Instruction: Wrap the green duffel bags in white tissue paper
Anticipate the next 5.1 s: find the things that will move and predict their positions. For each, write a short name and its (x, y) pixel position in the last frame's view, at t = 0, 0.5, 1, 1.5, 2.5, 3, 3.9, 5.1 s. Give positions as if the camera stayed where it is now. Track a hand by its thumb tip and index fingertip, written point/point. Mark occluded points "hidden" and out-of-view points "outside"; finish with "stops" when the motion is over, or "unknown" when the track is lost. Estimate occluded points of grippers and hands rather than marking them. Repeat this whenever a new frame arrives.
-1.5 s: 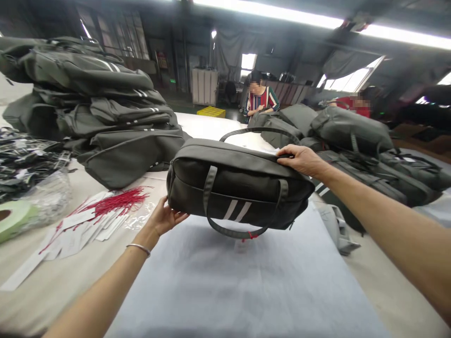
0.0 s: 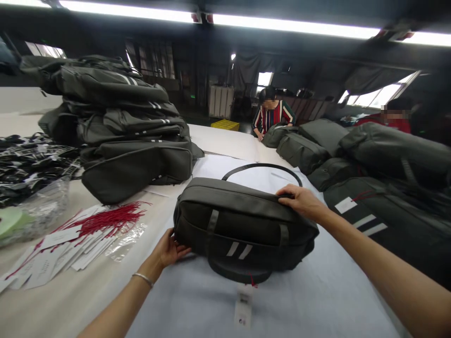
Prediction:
dark green duffel bag with white stripes: (245, 227) (238, 253) (238, 256) (235, 257) (237, 265) (232, 277) (231, 292) (236, 240)
left hand: (180, 231)/(181, 232) (164, 260)/(167, 261) (163, 253)/(165, 258) (164, 253)/(165, 259) outside/(222, 320) outside (184, 226)/(196, 216) (213, 208)/(213, 219)
right hand: (281, 200)/(278, 199) (282, 230)/(278, 227) (285, 234)/(279, 228) (283, 235)/(278, 227) outside/(273, 336) outside outside/(358, 331) unknown

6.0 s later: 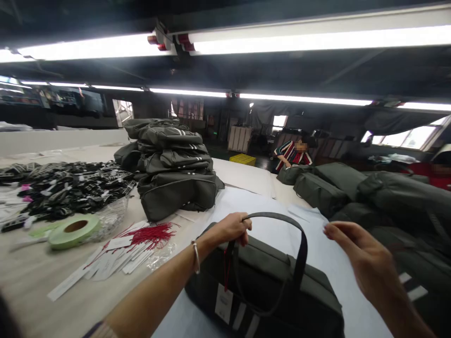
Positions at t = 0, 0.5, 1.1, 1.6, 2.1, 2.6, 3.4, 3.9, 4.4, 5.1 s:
dark green duffel bag with white stripes: (262, 286) (247, 292) (259, 277) (258, 278) (254, 284) (250, 277) (254, 268) (235, 247) (246, 260) (256, 277)
left hand: (250, 226)/(252, 230) (254, 209)/(251, 209) (255, 214)/(252, 225) (248, 212)/(246, 217) (251, 227)/(247, 233) (250, 236)/(252, 238) (254, 219)/(248, 221) (251, 241)/(249, 239) (249, 233)/(246, 233) (260, 240)/(258, 245)
right hand: (311, 238)/(308, 234) (254, 325)/(246, 317) (294, 236)/(303, 227) (282, 225)/(279, 228) (270, 244)/(271, 251) (271, 240)/(273, 242) (273, 234)/(273, 237) unknown

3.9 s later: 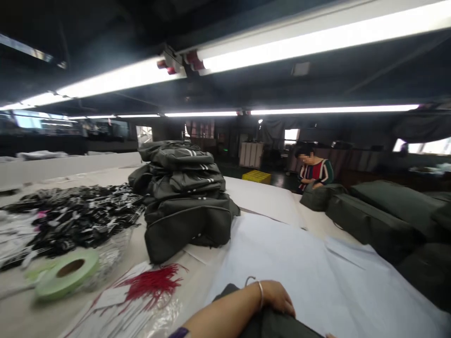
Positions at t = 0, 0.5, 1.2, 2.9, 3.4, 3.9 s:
dark green duffel bag with white stripes: (268, 324) outside outside outside stops
white tissue paper sheet: (303, 282) (303, 282) (303, 282) (303, 282) (287, 271) (305, 272)
left hand: (293, 318)/(291, 316) (287, 300)/(283, 298) (313, 326)/(309, 331) (245, 242)/(241, 237) (238, 245)/(233, 240) (245, 240)/(245, 242)

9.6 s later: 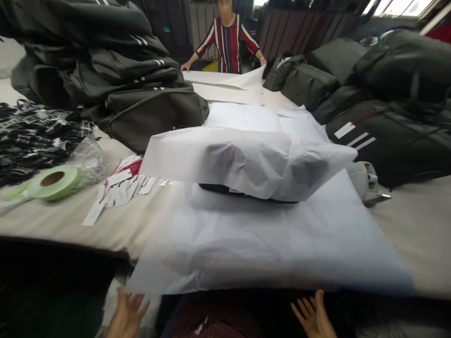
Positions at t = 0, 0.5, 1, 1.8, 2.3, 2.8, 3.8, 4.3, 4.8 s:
white tissue paper sheet: (254, 202) (254, 202) (250, 212) (245, 209) (249, 192) (254, 168) (245, 173) (253, 182) (246, 180)
left hand: (127, 281)/(132, 281) (161, 279)/(171, 273) (184, 281)/(181, 284) (172, 275)/(169, 278) (173, 208)/(174, 212) (187, 147)/(188, 149) (173, 155)/(174, 175) (288, 158)/(304, 139) (280, 187)/(293, 187)
right hand: (320, 289)/(310, 292) (306, 283)/(300, 282) (296, 290)/(285, 294) (310, 289)/(302, 289) (354, 251)/(353, 251) (338, 158)/(328, 159) (328, 168)/(325, 171) (343, 182)/(336, 183) (327, 175)/(319, 175)

